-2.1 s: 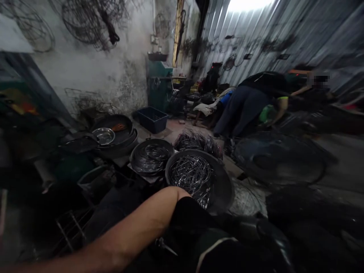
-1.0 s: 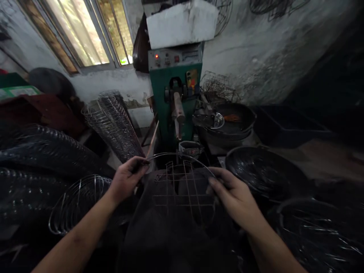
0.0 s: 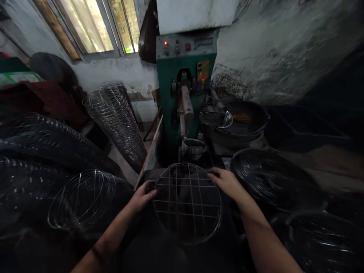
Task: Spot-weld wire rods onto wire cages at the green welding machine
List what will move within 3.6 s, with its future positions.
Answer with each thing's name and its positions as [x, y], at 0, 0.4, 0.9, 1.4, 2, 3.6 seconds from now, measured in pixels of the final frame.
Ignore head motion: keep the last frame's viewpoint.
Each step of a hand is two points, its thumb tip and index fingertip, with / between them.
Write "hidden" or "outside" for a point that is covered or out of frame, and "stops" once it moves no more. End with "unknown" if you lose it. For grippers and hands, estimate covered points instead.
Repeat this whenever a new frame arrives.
round wire cage: [187, 202] [187, 202] [188, 202] [188, 202] [188, 202] [180, 192]
metal wire ring: [187, 203] [187, 203] [188, 201] [187, 201] [187, 201] [182, 193]
right hand: [209, 173]/[206, 174] [204, 173]/[199, 170] [197, 169]/[192, 167] [198, 168]/[192, 166] [198, 170]/[193, 166] [207, 224]/[214, 192]

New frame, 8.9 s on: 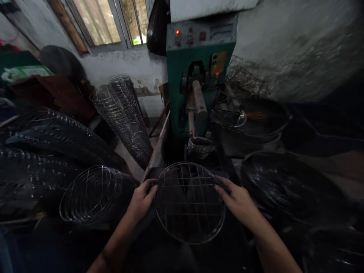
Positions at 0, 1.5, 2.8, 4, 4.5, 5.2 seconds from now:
left hand: [158, 184]/[158, 179] [158, 190]/[158, 181] [190, 213]/[188, 175] [172, 165]/[174, 164] [171, 167]/[172, 164] [171, 168]/[174, 164]
right hand: [216, 184]/[210, 175] [216, 207]/[218, 189] [212, 181]/[212, 180] [194, 164]/[194, 165] [195, 218]/[197, 187] [182, 238]/[174, 190]

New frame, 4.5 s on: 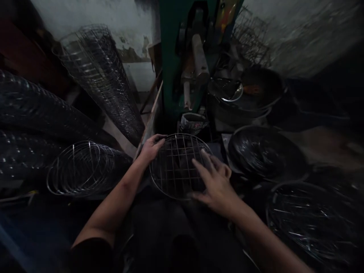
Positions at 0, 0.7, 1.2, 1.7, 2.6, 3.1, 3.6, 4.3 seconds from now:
round wire cage: [181, 166] [186, 164] [186, 166] [187, 169] [184, 169] [182, 165] [184, 165] [189, 166]
metal wire ring: [181, 167] [186, 165] [186, 168] [187, 170] [184, 169] [182, 166] [184, 166] [187, 168]
left hand: [166, 140]/[167, 137] [166, 141]/[168, 137] [166, 143]/[168, 139] [164, 143]/[167, 139] [163, 145]/[163, 140] [164, 144]/[163, 138] [166, 144]/[165, 139] [166, 155]/[170, 148]
right hand: [189, 183]/[193, 157] [177, 200]/[169, 161] [178, 205]/[170, 170] [187, 142]/[187, 132] [171, 138]/[173, 138] [169, 136]/[171, 136] [186, 202]/[189, 204] [187, 146]/[185, 143]

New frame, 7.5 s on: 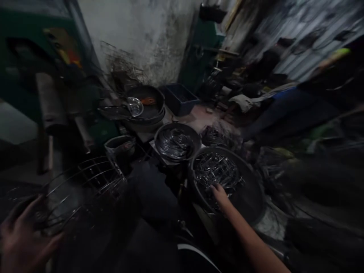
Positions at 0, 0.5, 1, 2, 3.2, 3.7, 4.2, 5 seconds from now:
round wire cage: hidden [88, 194] [84, 182] [95, 167] [100, 157] [102, 159] [101, 159] [95, 154]
short wire rods: [215, 182] [191, 181] [145, 179] [97, 170] hidden hidden [98, 160] [125, 160]

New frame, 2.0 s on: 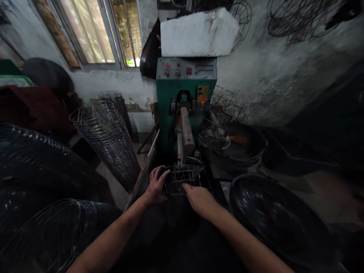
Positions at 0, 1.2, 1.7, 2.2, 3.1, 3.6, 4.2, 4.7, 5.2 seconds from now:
round wire cage: [183, 179] [187, 172] [186, 174] [186, 173] [183, 166] [181, 167] [179, 165] [179, 172] [179, 182]
short wire rods: [183, 182] hidden hidden [184, 173] [204, 189] [209, 195] [213, 207] [204, 213] [183, 187]
left hand: [170, 194]/[169, 170] [180, 186]/[173, 165] [180, 188]/[173, 165] [179, 183]/[173, 162] [176, 172]/[167, 155] [176, 171]/[167, 154] [170, 184]/[156, 160] unknown

